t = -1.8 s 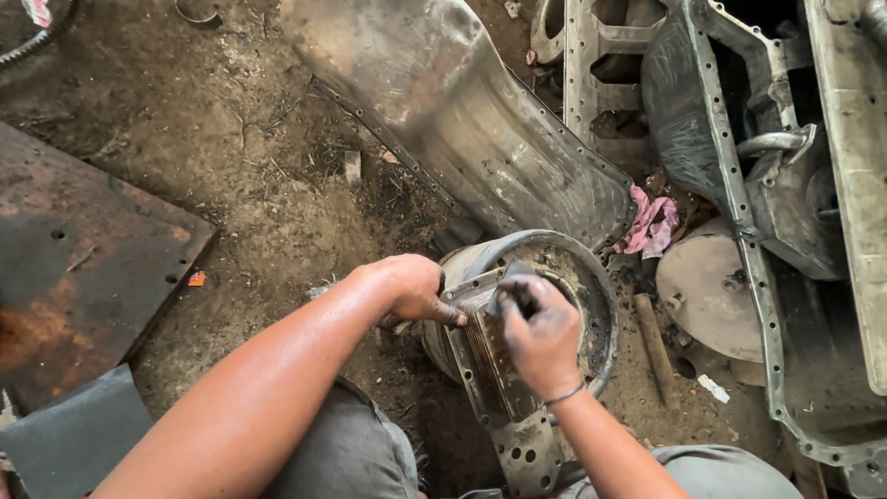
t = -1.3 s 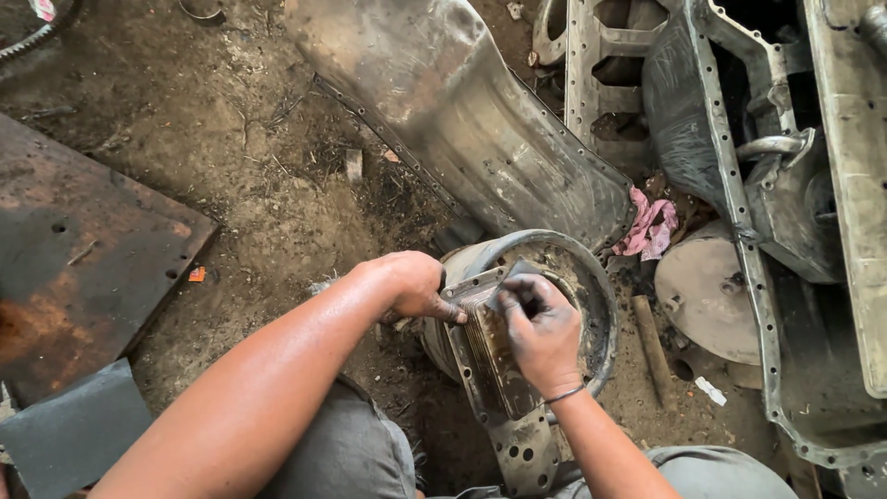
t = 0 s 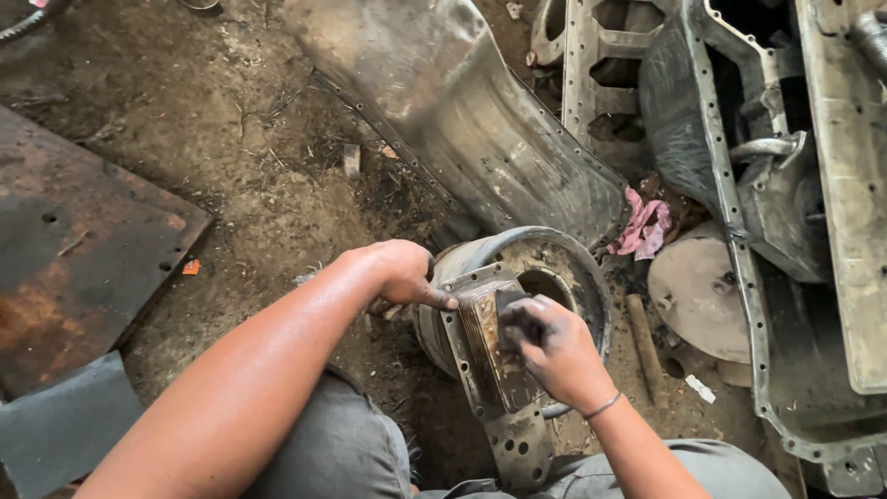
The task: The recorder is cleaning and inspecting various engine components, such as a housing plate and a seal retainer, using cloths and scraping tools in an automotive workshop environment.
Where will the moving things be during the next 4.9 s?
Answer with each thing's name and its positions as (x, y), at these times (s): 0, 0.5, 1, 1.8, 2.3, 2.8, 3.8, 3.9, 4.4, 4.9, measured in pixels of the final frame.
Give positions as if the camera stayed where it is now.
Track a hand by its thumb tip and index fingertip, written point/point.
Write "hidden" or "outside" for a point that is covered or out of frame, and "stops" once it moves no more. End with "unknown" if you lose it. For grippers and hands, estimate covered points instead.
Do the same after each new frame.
folded dark sandpaper piece: (510, 308) (503, 309) (509, 303) (511, 312) (504, 297) (509, 318) (517, 329) (516, 322) (515, 318) (523, 317)
dirty frayed rag: (385, 309) (383, 302) (381, 294) (367, 291) (366, 296) (359, 299) (360, 300) (363, 298) (362, 298) (352, 301)
left hand: (452, 312)/(415, 293) (449, 301)/(401, 289) (442, 284)/(389, 278) (429, 275)/(374, 279) (426, 281)/(369, 287) (422, 283)/(372, 283) (423, 287)/(372, 279) (423, 286)/(370, 282) (423, 285)/(370, 295) (413, 287)/(376, 284)
right hand: (508, 329)/(505, 313) (505, 329)/(496, 308) (511, 330)/(501, 310) (516, 341)/(505, 311) (507, 320)/(514, 272) (512, 332)/(511, 303) (518, 342)/(514, 318) (516, 338)/(515, 313) (519, 330)/(515, 309) (539, 328)/(524, 312)

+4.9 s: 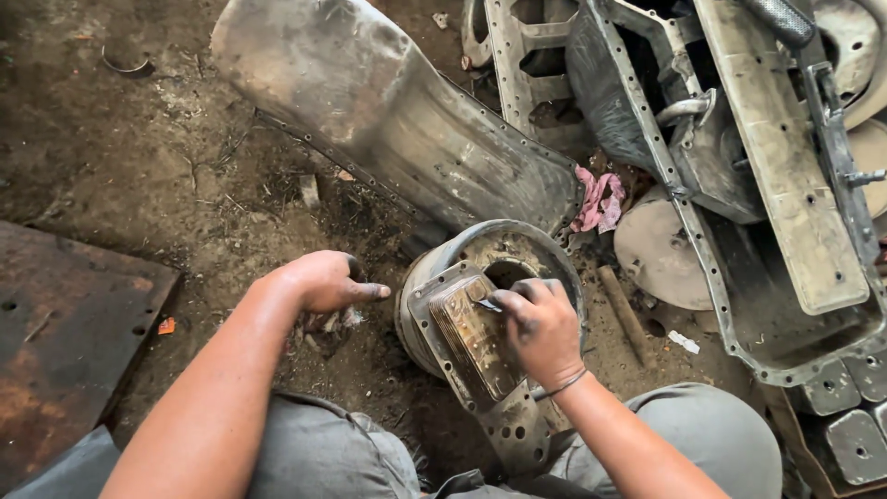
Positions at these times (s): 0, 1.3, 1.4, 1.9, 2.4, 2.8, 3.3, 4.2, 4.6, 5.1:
folded dark sandpaper piece: (493, 304) (482, 318) (478, 330) (494, 331) (485, 329) (497, 310) (502, 300) (480, 268) (480, 269) (522, 294)
left hand: (386, 296)/(352, 301) (386, 294)/(343, 313) (384, 295)/(338, 313) (379, 296)/(333, 314) (380, 297)/(328, 307) (382, 294)/(332, 312) (381, 295)/(333, 303) (381, 291)/(334, 314) (380, 291)/(329, 307) (372, 296)/(327, 301)
right hand: (511, 311)/(492, 298) (504, 323)/(483, 307) (504, 331)/(481, 315) (518, 333)/(499, 316) (508, 336)/(489, 318) (502, 325)/(501, 301) (498, 302)/(498, 273) (490, 279)/(473, 253) (486, 280)/(472, 256) (519, 302)/(521, 268)

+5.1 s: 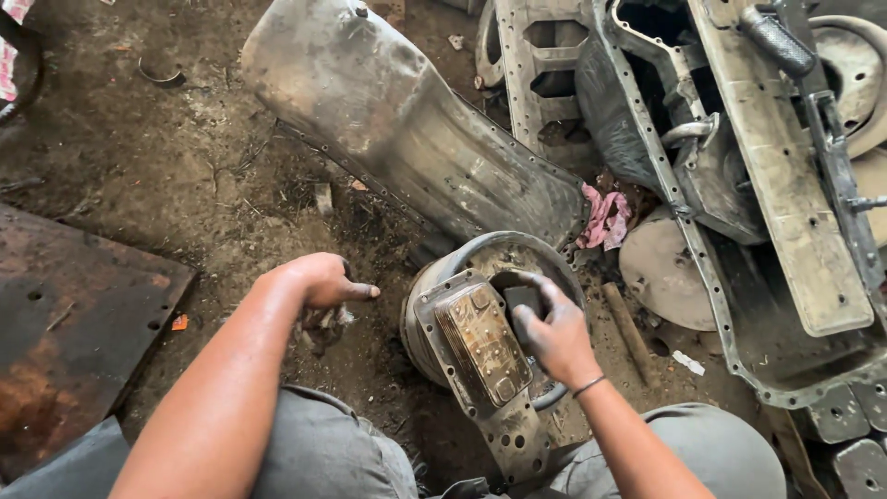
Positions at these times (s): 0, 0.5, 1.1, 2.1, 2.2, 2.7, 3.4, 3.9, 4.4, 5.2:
folded dark sandpaper piece: (523, 301) (527, 368) (520, 355) (522, 370) (523, 375) (531, 349) (537, 358) (539, 365) (526, 329) (519, 337)
right hand: (519, 308)/(522, 276) (528, 373)/(525, 359) (518, 364)/(515, 349) (523, 380)/(519, 362) (524, 384)/(520, 363) (527, 358)/(529, 347) (530, 355)/(542, 350) (528, 361)/(528, 355) (517, 337)/(521, 327) (516, 348)/(511, 335)

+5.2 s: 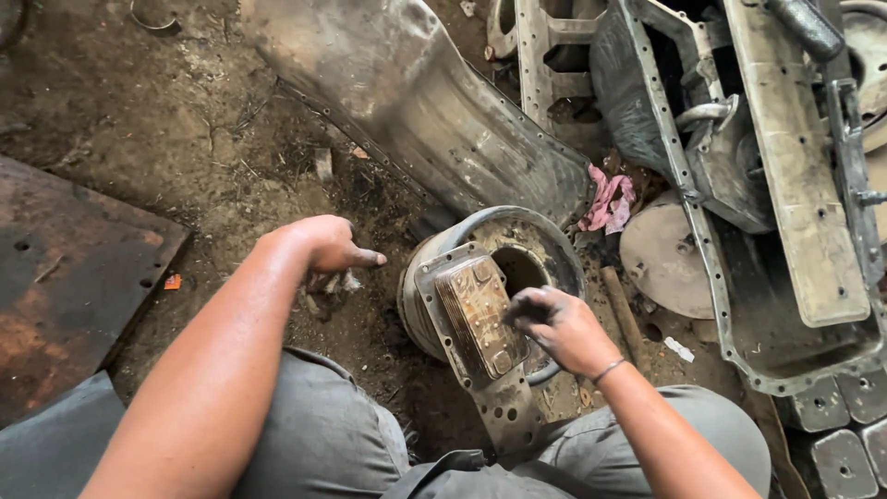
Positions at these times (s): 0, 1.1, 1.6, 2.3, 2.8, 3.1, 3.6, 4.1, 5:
folded dark sandpaper piece: (523, 313) (510, 346) (509, 341) (499, 361) (497, 359) (501, 355) (492, 355) (483, 348) (477, 335)
right hand: (519, 324)/(515, 310) (520, 352)/(504, 336) (523, 351)/(501, 335) (512, 365)/(494, 348) (509, 365)/(493, 349) (512, 362)/(494, 344) (508, 358)/(489, 342) (502, 350)/(484, 331) (496, 331)/(476, 317)

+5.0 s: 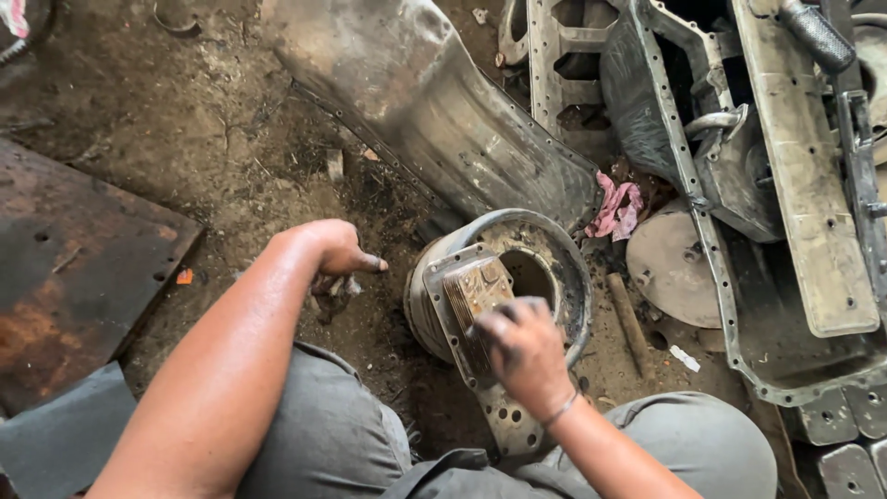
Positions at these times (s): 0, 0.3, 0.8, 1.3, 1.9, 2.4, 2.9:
folded dark sandpaper piece: (484, 331) (474, 347) (524, 346) (525, 350) (541, 351) (547, 308) (573, 358)
dirty frayed rag: (334, 286) (333, 284) (332, 283) (334, 283) (359, 283) (375, 284) (352, 273)
left hand: (385, 268)/(337, 280) (385, 269)/(338, 277) (385, 269)/(342, 272) (385, 267)/(341, 270) (394, 268)/(370, 266) (408, 273)/(381, 267) (393, 258)/(358, 258)
right hand: (503, 328)/(483, 313) (496, 348)/(474, 333) (519, 350)/(526, 324) (523, 357)/(512, 334) (537, 363)/(525, 353) (532, 302)/(529, 282) (580, 382)/(572, 369)

